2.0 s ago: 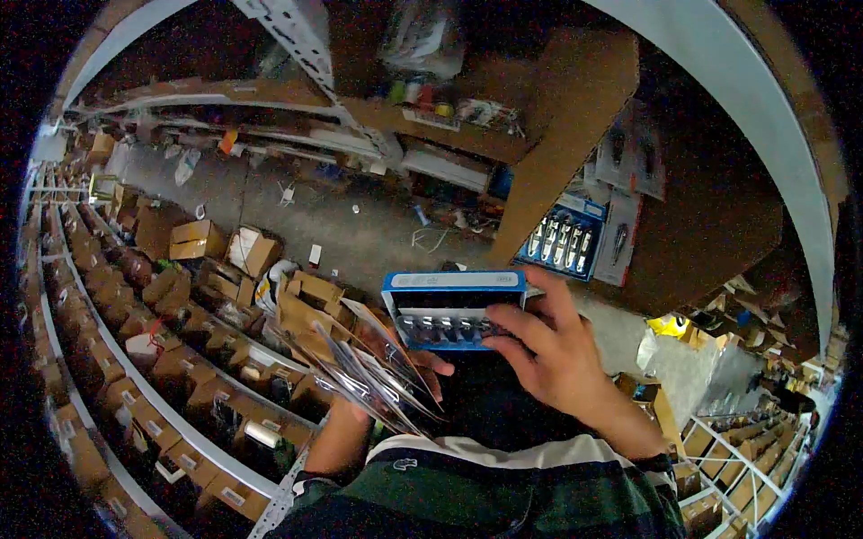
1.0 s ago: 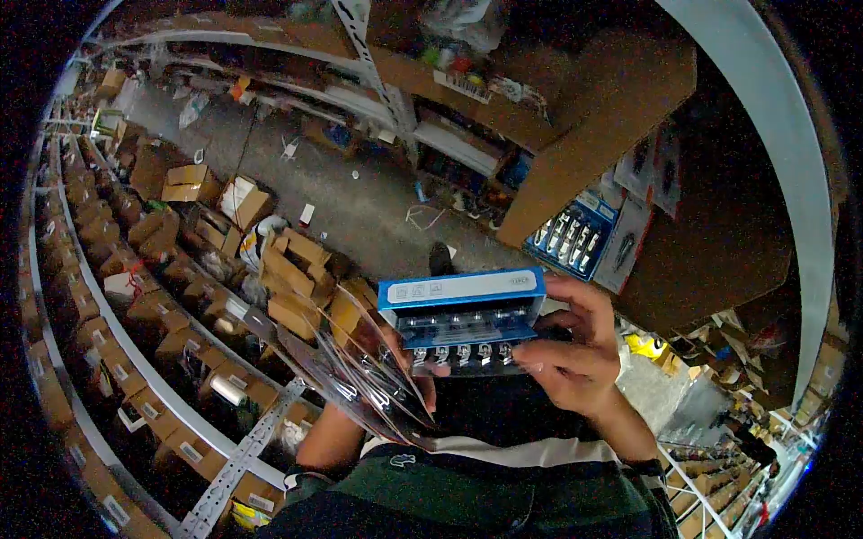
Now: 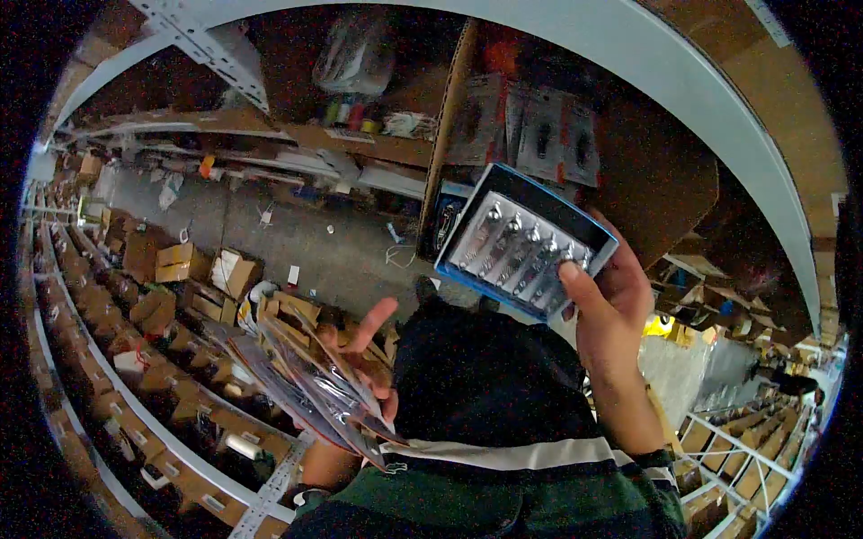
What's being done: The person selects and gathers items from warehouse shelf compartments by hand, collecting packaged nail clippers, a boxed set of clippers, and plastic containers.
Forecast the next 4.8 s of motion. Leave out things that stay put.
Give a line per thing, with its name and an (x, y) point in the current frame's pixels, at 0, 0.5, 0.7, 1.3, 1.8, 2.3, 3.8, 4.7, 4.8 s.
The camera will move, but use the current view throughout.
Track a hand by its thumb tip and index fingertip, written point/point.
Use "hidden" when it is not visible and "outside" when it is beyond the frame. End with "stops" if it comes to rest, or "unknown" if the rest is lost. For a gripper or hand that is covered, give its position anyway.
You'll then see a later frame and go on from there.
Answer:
blue box of nail clippers: (523, 245) (499, 221) (498, 221) stops
bunch of packaged nail clippers: (313, 384) (339, 302) (351, 289) (353, 305) (370, 370) (486, 361) hidden (376, 289) (380, 292)
left hand: (306, 357)/(334, 301) (332, 272)/(363, 238) (333, 280)/(372, 235) (316, 270)/(399, 254) (354, 383)/(410, 311) (511, 398)/(502, 323) unknown
right hand: (567, 269)/(589, 220) (532, 217)/(559, 171) (538, 223)/(561, 179) (553, 264)/(576, 208) (576, 358)/(577, 346) (564, 384)/(551, 367) (512, 150)/(501, 146) (466, 350)/(468, 329) (471, 347)/(475, 328)

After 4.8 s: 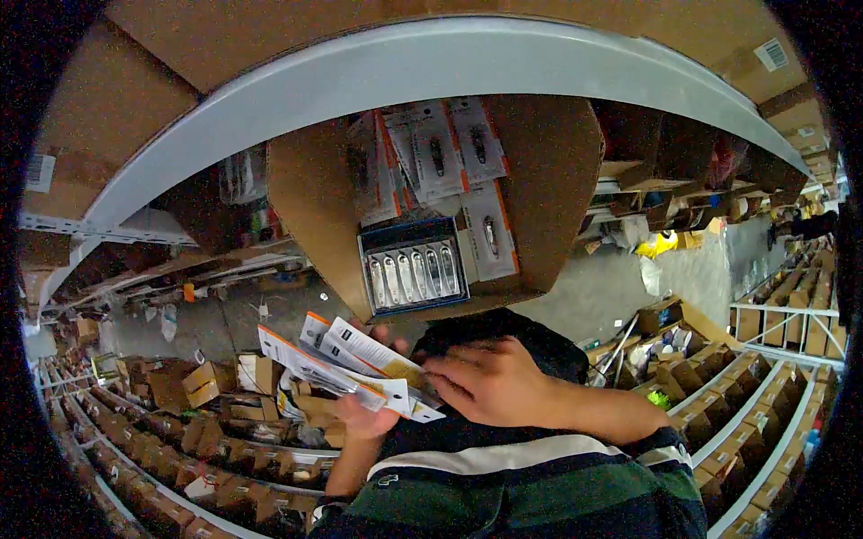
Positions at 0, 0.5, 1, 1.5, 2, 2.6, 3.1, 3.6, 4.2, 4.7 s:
bunch of packaged nail clippers: (347, 365) (333, 375) (331, 381) (332, 377) (329, 374) (335, 374) (340, 377) (342, 381) stops
packaged nail clipper: (375, 353) (460, 235) (436, 162) (414, 163) (440, 174) (426, 158) (418, 161) stops
packaged nail clipper: (489, 233) (489, 233) (489, 233) (489, 233) (489, 233) (489, 233) (489, 233) (482, 197) (484, 193) (490, 192)
left hand: (346, 401)/(353, 324) (335, 405)/(335, 332) (333, 411)/(333, 337) (332, 409)/(337, 336) (331, 408)/(336, 333) (329, 406)/(342, 337) (338, 412)/(345, 341) (345, 415)/(350, 344) (343, 410)/(349, 340) (348, 413)/(344, 339)
right hand: (439, 380)/(435, 364) (498, 289)/(498, 262) (482, 229)/(479, 234) (456, 208)/(444, 190) (463, 143)/(455, 112) (476, 187)/(442, 162) (506, 221)/(493, 205) (483, 258)/(478, 215) (503, 257)/(498, 234) (490, 241)/(484, 231)

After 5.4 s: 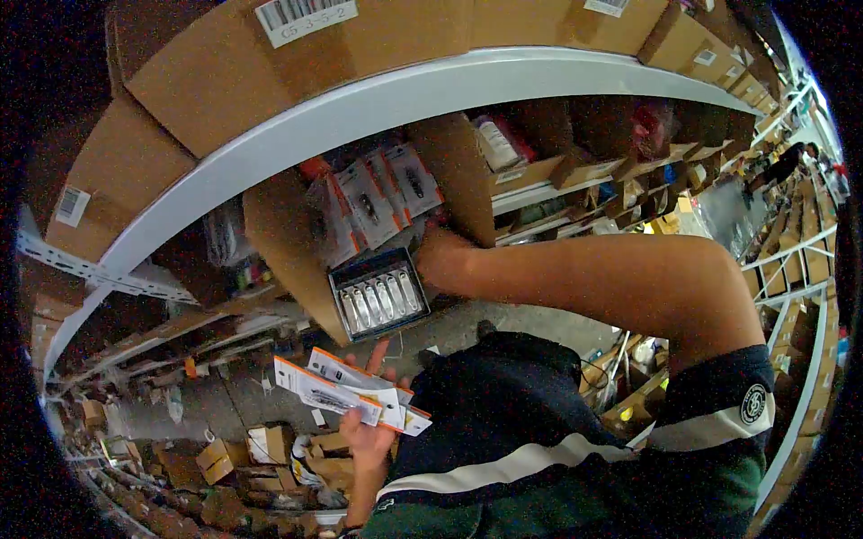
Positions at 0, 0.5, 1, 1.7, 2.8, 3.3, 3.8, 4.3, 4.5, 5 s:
bunch of packaged nail clippers: (348, 391) (351, 387) (352, 388) (344, 391) (350, 388) (311, 363) (313, 358) (309, 371) (317, 378) (331, 378)
packaged nail clipper: (422, 229) (413, 233) (411, 237) (402, 244) (411, 235) (396, 237) (362, 209) hidden hidden hidden
left hand: (354, 413)/(349, 358) (357, 407)/(353, 356) (358, 405)/(356, 350) (353, 411)/(352, 353) (357, 406)/(355, 356) (304, 383)/(349, 352) (306, 375)/(359, 362) (304, 386)/(338, 357) (308, 387)/(334, 358) (318, 395)/(337, 352)
right hand: (444, 274)/(441, 265) (441, 284)/(439, 276) (440, 278)/(442, 268) (435, 271)/(441, 264) (433, 266)/(417, 248) (446, 271)/(441, 257) (409, 257)/(401, 233) (374, 264)/(380, 259) (363, 288)/(366, 262) (496, 151)/(494, 116)

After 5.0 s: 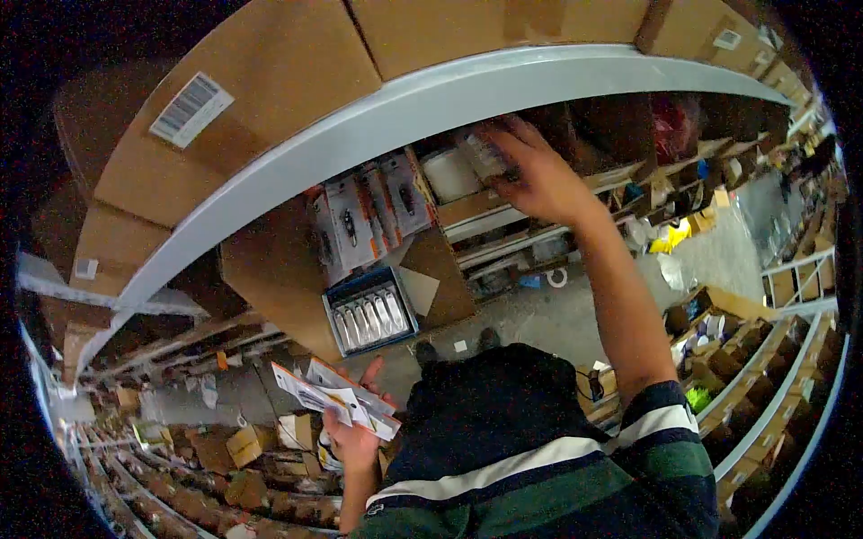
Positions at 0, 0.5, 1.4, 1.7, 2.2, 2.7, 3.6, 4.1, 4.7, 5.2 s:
bunch of packaged nail clippers: (337, 395) (330, 402) (306, 391) (301, 394) (303, 398) (311, 396) (324, 413) (315, 401) (307, 396) (300, 398)
white plastic container with purple label: (488, 155) (518, 137) (448, 353) (425, 299) hidden hidden (432, 264) stops
white plastic container with purple label: (449, 175) hidden hidden hidden hidden hidden (468, 176) (557, 200) (524, 376) (421, 308)
left hand: (324, 411)/(344, 370) (320, 415)/(334, 374) (297, 407)/(320, 371) (294, 407)/(316, 370) (296, 412)/(318, 373) (303, 411)/(321, 370) (315, 426)/(324, 388) (303, 412)/(315, 380) (299, 409)/(315, 377) (294, 411)/(309, 375)
right hand: (501, 168)/(497, 129) (501, 156)/(513, 119) (425, 385)/(435, 317) (421, 357)/(378, 326) (426, 274)/(398, 245) (416, 296)/(378, 265) (466, 182)/(457, 143) (567, 247)/(580, 207) (528, 420)/(601, 308) (455, 324)/(421, 292)

